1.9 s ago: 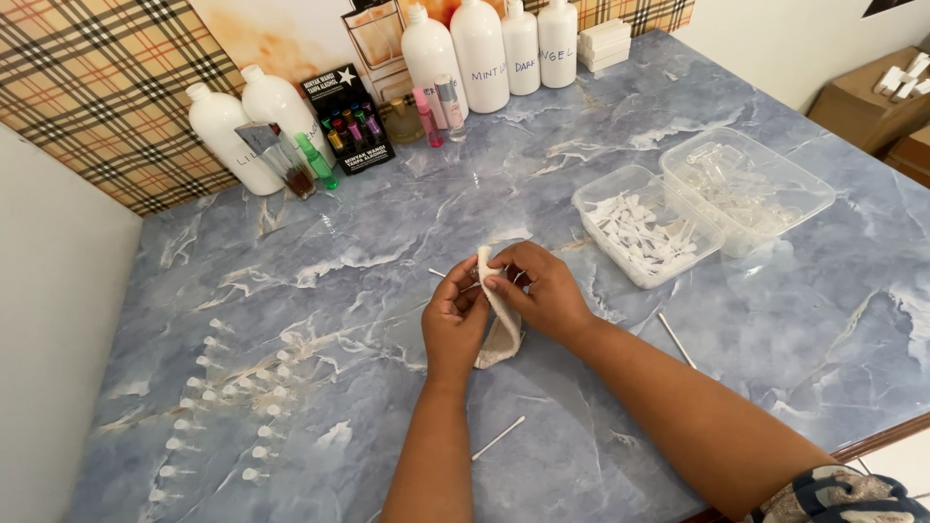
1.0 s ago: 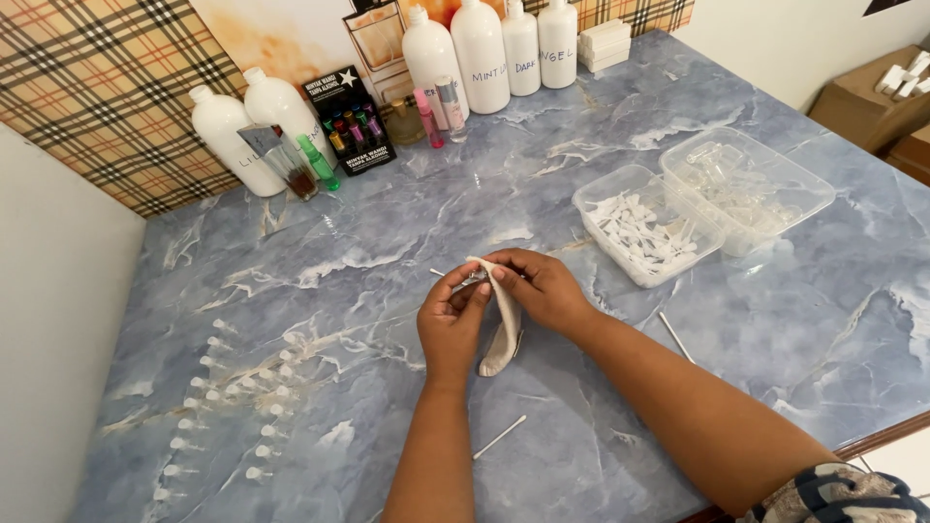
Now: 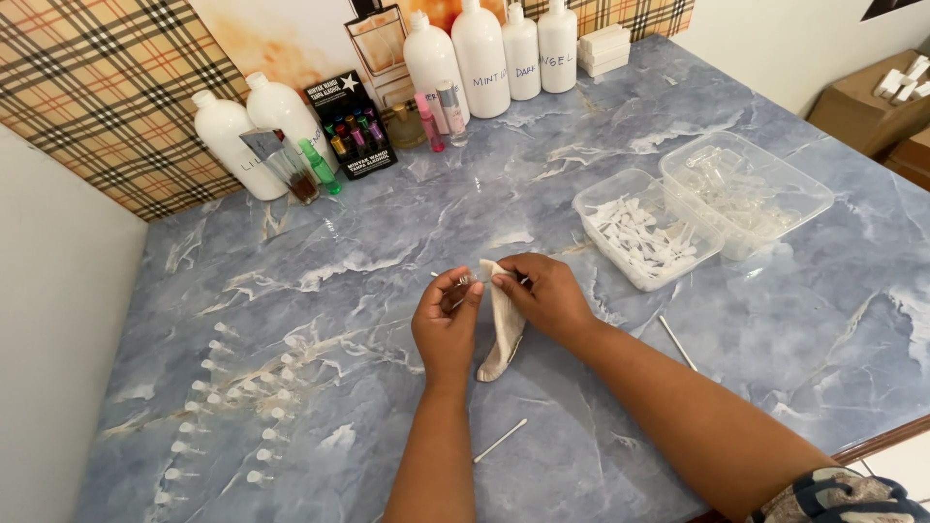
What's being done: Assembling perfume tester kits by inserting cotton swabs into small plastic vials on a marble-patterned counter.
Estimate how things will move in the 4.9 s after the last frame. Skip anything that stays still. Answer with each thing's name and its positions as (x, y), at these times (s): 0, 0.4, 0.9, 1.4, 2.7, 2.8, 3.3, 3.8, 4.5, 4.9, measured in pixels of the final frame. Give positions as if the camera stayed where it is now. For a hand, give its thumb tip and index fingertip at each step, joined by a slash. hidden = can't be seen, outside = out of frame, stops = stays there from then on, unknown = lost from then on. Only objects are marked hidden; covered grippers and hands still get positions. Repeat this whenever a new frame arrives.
small clear vial: (472, 278) (478, 285) (474, 281) (475, 283) (476, 281) (474, 279) (483, 281) (489, 299) (481, 291) (477, 286)
left hand: (478, 286)/(462, 271) (491, 292)/(477, 273) (483, 288)/(469, 271) (479, 286)/(472, 270) (476, 282)/(465, 270) (471, 281)/(463, 270) (483, 290)/(478, 274) (506, 301)/(503, 282) (482, 286)/(476, 281) (484, 286)/(476, 277)
right hand: (496, 277)/(499, 264) (489, 273)/(491, 252) (491, 278)/(483, 265) (489, 281)/(483, 264) (492, 288)/(489, 283) (492, 283)/(489, 274) (488, 283)/(482, 270) (495, 278)/(491, 248) (483, 298)/(478, 275) (488, 298)/(484, 269)

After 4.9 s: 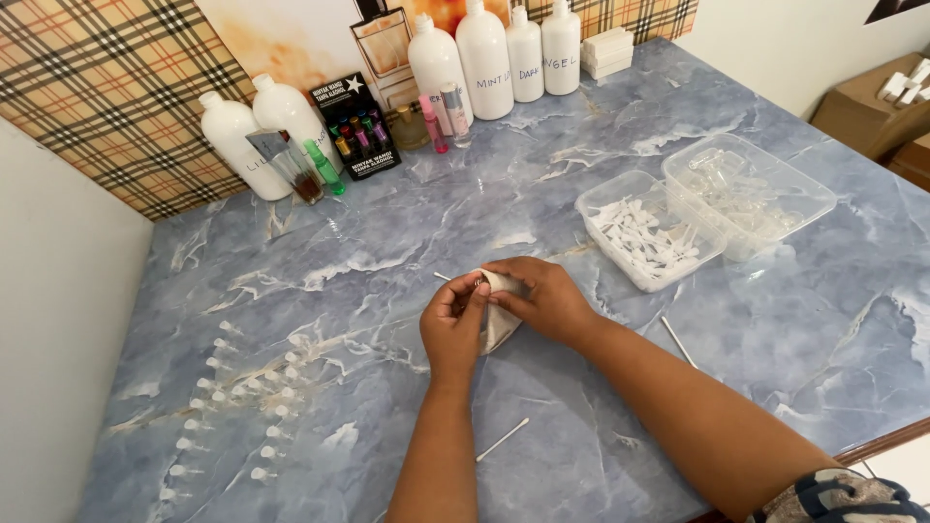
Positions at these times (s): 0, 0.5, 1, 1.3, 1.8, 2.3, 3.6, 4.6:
cream wiping cloth: (500, 317) (499, 318) (508, 364) (517, 356) stops
white cotton swab: (456, 302) (456, 302) hidden hidden hidden hidden (501, 285) (499, 290)
left hand: (486, 284)/(479, 275) (482, 285)/(473, 275) (493, 296)/(490, 281) (498, 301)/(499, 284) (499, 310)/(498, 282) (500, 310)/(494, 284) (491, 303)/(490, 277) (493, 300)/(491, 274)
right hand: (490, 297)/(486, 268) (495, 293)/(496, 280) (493, 354)/(490, 339) (508, 315)/(506, 306) (524, 326)/(524, 319) (549, 330)/(557, 332) (529, 280)/(530, 279) (518, 281)/(520, 285)

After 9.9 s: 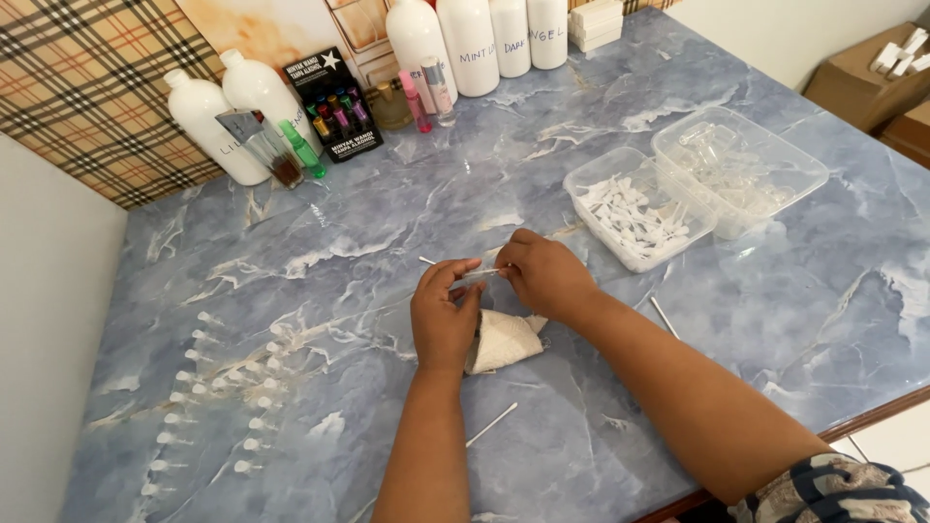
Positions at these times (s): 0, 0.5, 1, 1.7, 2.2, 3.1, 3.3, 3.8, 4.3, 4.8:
small clear vial: (465, 279) (467, 278) (465, 279) (463, 277) (463, 276) (461, 275) (461, 273) (470, 270) (481, 274) (484, 276)
white cotton swab: (488, 272) (487, 273) (486, 273) (489, 266) (490, 269) (494, 252) (489, 268) (490, 305) stops
right hand: (502, 268)/(505, 267) (503, 275)/(505, 272) (503, 270)/(506, 271) (507, 261)/(508, 263) (510, 266)/(510, 266) (515, 257)/(515, 254) (509, 274)/(504, 267) (496, 289)/(488, 272) stops

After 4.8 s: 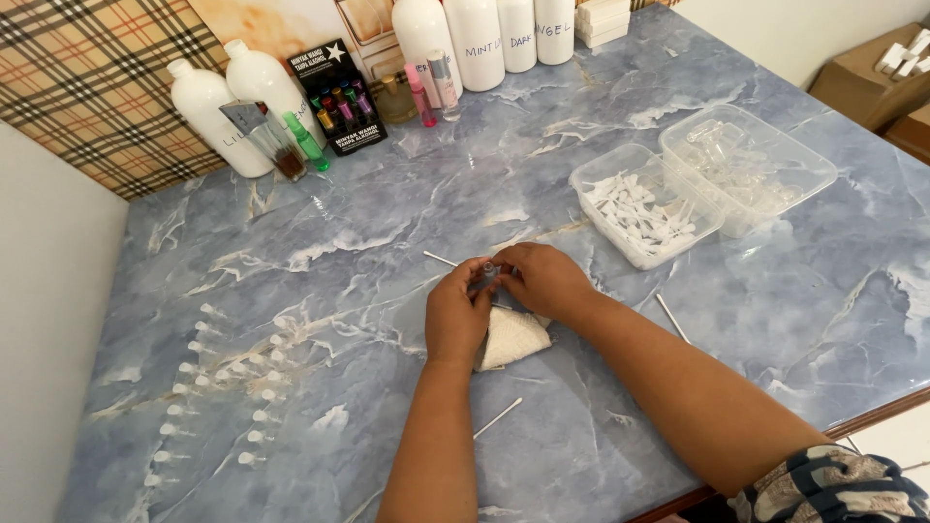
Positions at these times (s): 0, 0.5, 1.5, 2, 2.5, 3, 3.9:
small clear vial: (490, 272) (490, 272) (499, 251) (626, 214) hidden hidden (497, 263)
small white vial stopper: hidden hidden hidden hidden hidden (645, 199) (512, 264)
left hand: (495, 288)/(489, 260) (493, 290)/(488, 263) (492, 269)/(493, 242) (627, 219)/(636, 209) (623, 226)/(621, 229) (615, 219)/(623, 207) (498, 271)/(495, 256)
right hand: (501, 277)/(496, 263) (503, 279)/(498, 266) (522, 238)/(515, 220) (636, 224)/(632, 207) (650, 222)/(637, 214) (645, 199)/(633, 187) (503, 272)/(497, 263)

